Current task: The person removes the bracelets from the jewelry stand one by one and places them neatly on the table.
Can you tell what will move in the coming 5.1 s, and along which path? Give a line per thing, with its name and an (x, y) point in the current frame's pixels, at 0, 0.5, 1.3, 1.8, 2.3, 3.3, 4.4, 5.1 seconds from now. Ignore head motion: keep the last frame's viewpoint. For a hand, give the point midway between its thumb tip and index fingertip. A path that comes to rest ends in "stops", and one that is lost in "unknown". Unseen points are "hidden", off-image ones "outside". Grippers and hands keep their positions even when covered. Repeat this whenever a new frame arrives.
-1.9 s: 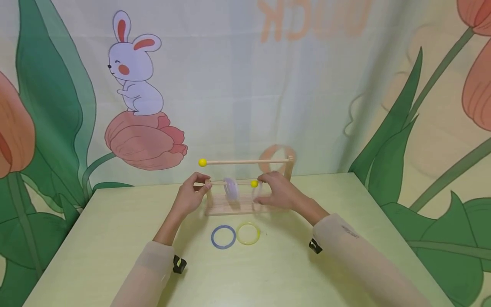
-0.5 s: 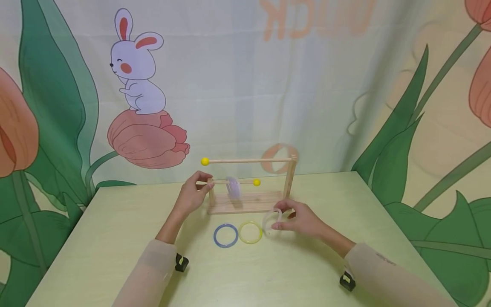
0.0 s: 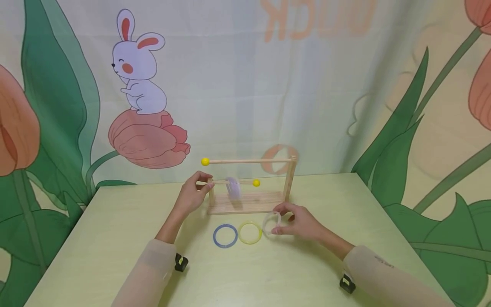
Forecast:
right hand: (271, 216) (273, 220) (273, 222) (273, 223) (273, 224) (273, 225) (263, 210) (241, 187)

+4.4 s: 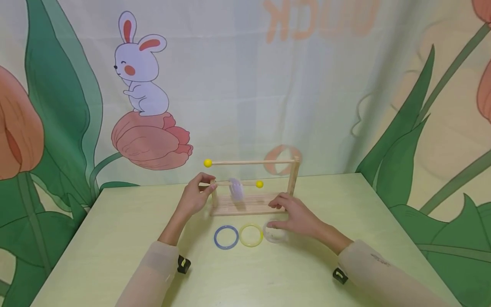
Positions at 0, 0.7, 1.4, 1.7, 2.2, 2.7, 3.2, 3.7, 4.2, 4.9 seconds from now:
white translucent bracelet: (240, 189) (240, 189) (240, 189) (241, 189) (242, 190) (247, 189) (253, 189) (261, 191) (263, 198) (256, 206)
right hand: (267, 211) (244, 188) (240, 186) (240, 186) (240, 186) (245, 184) (251, 184) (259, 187) (261, 193) (255, 200)

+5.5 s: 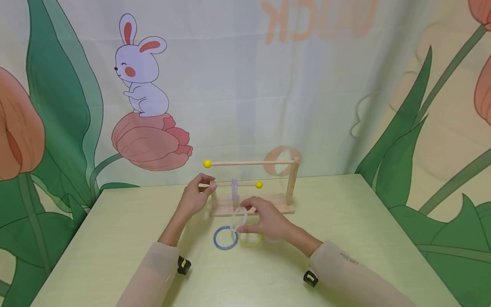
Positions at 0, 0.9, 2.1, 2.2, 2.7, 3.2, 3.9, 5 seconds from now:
white translucent bracelet: (239, 219) (227, 255) (225, 261) stops
right hand: (240, 213) (228, 244) (229, 251) (229, 252) (230, 253) (232, 254) (233, 254) (231, 235)

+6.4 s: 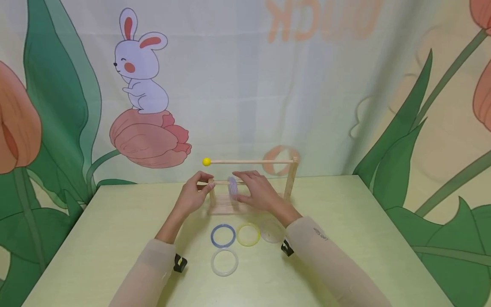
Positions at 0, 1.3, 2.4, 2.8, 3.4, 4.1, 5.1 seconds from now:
lavender translucent bracelet: (234, 188) (234, 189) (234, 189) (236, 188) (243, 188) (244, 191) (262, 195)
right hand: (235, 183) (236, 186) (234, 186) (236, 185) (242, 184) (243, 186) (258, 190)

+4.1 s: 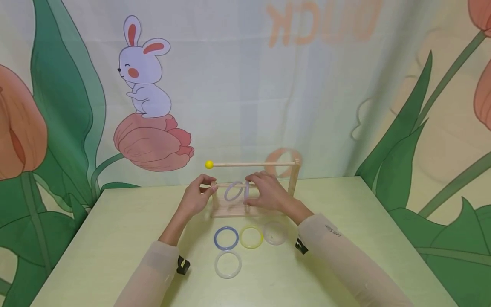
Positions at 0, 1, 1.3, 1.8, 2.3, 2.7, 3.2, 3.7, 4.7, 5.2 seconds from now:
lavender translucent bracelet: (247, 193) (265, 197) (267, 205) (265, 216) (261, 235) (259, 246) (258, 255) (257, 256) (254, 260) (254, 261)
right hand: (246, 187) (261, 192) (265, 199) (265, 210) (261, 228) (259, 239) (257, 247) (258, 249) (257, 253) (257, 254)

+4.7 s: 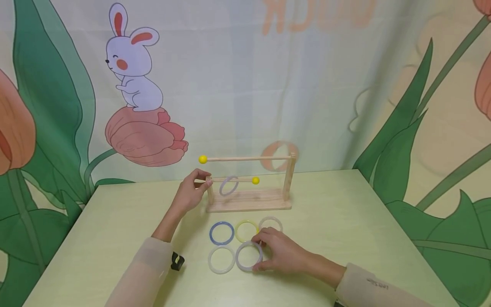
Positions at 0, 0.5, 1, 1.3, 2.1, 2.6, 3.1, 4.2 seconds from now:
right hand: (253, 248) (253, 249) (253, 250) (253, 250) (252, 248) (246, 211) (237, 183) (227, 182)

